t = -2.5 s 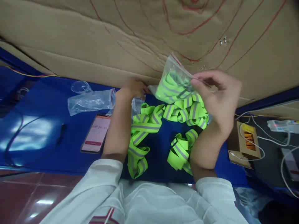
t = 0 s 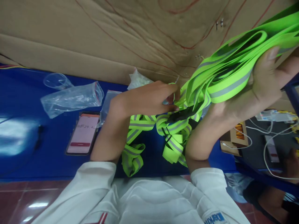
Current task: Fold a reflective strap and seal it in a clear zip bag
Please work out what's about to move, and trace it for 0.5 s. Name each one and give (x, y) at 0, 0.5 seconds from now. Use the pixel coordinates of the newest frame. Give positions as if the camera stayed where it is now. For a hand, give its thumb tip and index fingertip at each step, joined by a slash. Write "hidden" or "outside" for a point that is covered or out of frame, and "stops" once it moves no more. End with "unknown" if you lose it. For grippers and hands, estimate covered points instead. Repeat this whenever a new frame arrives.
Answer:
neon reflective strap with black buckle: (217, 80) (220, 74)
left hand: (177, 109)/(177, 103) (180, 115)/(178, 107)
right hand: (244, 61)/(219, 48) (249, 40)/outside

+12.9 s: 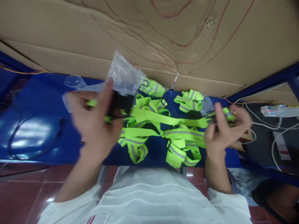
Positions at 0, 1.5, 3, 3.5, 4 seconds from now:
neon reflective strap with black buckle: (164, 119) (160, 123) (167, 98) (165, 99) (168, 97)
left hand: (127, 113)/(124, 86) (162, 127)/(159, 112) (171, 86)/(172, 89) (164, 96)/(164, 99) (175, 96)/(173, 91)
right hand: (216, 122)/(220, 104) (163, 140)/(165, 114) (176, 103)/(166, 86) (174, 102)/(171, 98) (165, 103)/(166, 105)

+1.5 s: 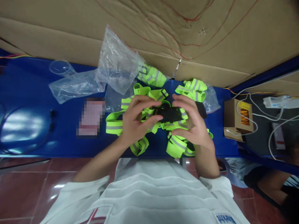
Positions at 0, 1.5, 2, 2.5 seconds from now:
neon reflective strap with black buckle: (163, 115) (173, 85) (169, 87) (172, 85)
left hand: (164, 119)/(161, 102) (181, 68)/(178, 74) (168, 83)/(168, 88) (182, 83)/(179, 78)
right hand: (166, 133)/(168, 105) (184, 91)/(170, 71) (179, 90)/(175, 87) (170, 92)/(169, 95)

